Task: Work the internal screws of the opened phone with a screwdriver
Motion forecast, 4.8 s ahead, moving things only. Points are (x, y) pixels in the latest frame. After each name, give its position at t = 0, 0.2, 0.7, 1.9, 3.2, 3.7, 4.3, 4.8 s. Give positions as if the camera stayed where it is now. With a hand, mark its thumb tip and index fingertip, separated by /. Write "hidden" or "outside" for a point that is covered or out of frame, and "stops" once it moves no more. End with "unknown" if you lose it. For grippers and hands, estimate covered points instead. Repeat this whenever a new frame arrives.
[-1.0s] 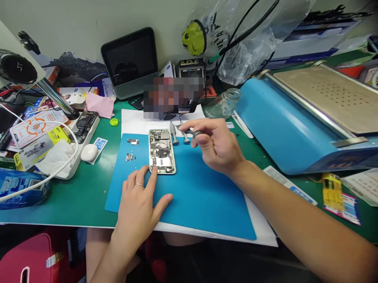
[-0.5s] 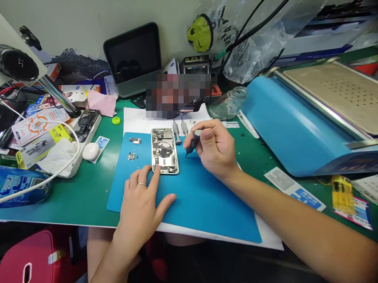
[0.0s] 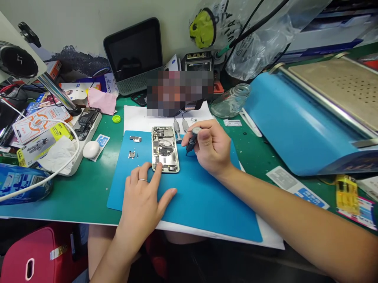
grey precision screwdriver: (192, 141) (193, 141) (193, 142) (194, 143) (191, 140) (203, 139) (187, 149) (182, 155)
left hand: (173, 188)/(161, 164) (173, 188)/(161, 163) (160, 170)/(162, 165) (159, 162)/(157, 164) (137, 171)/(139, 172) (135, 170)/(136, 172) (134, 171)/(136, 173) (136, 174)/(138, 169)
right hand: (200, 131)/(190, 133) (203, 128)/(191, 130) (202, 128)/(191, 132) (204, 129)/(190, 133) (183, 136)/(186, 133) (200, 131)/(197, 134) (187, 137)/(188, 144) (179, 145)/(180, 150)

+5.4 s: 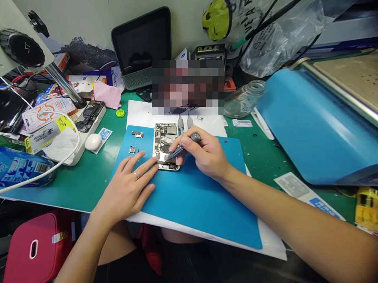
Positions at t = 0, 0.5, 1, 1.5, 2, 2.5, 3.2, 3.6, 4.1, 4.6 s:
left hand: (153, 185)/(162, 168) (154, 185)/(162, 166) (154, 184)/(163, 167) (155, 186)/(160, 166) (154, 184)/(159, 168) (154, 185)/(158, 167) (154, 187)/(158, 169) (154, 186)/(160, 168) (161, 186)/(168, 167) (165, 184)/(167, 166)

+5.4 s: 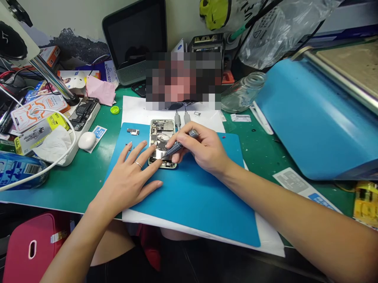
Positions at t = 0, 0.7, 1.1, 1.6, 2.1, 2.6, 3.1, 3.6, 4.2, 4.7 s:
grey precision screwdriver: (179, 145) (180, 144) (178, 145) (178, 145) (178, 145) (178, 146) (179, 145) (180, 144) (183, 143) (197, 137)
left hand: (161, 182)/(161, 162) (148, 164)/(148, 156) (152, 163)/(154, 157) (154, 160)/(154, 159) (154, 159)/(154, 158) (154, 159)/(154, 159) (154, 161)/(155, 159) (154, 162)/(155, 159) (154, 168)/(158, 159) (154, 168)/(158, 155)
right hand: (176, 135)/(178, 142) (178, 132)/(180, 139) (177, 133)/(179, 140) (177, 133)/(179, 140) (177, 133)/(179, 140) (176, 134)/(178, 141) (179, 133)/(180, 140) (179, 133)/(180, 140) (182, 131)/(184, 137) (196, 119)/(195, 125)

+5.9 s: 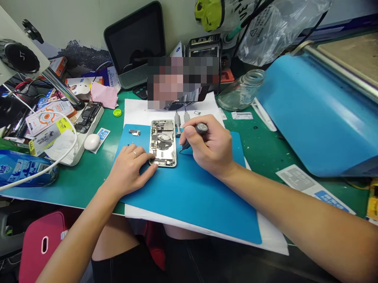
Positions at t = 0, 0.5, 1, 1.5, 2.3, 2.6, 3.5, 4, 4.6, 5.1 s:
grey precision screwdriver: (192, 138) (188, 133) (184, 133) (183, 132) (153, 163) (153, 161) (164, 141) stops
left hand: (156, 165)/(155, 158) (156, 165)/(156, 158) (156, 165)/(154, 159) (144, 156)/(147, 154) (126, 147)/(130, 148) (129, 149)/(133, 148) (147, 156)/(148, 150) (148, 157)/(149, 155) stops
right hand: (185, 128)/(184, 130) (176, 134)/(176, 126) (171, 139)/(173, 120) (175, 141)/(172, 119) (152, 171)/(148, 164) (152, 168)/(150, 161) (164, 146)/(167, 125) (162, 147)/(164, 129) stops

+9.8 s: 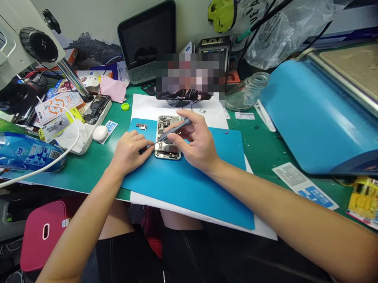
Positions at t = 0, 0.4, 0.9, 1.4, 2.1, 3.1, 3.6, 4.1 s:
right hand: (168, 137)/(175, 114) (168, 137)/(175, 115) (169, 136)/(178, 114) (170, 137)/(178, 115) (170, 137)/(179, 114) (171, 136)/(182, 116) stops

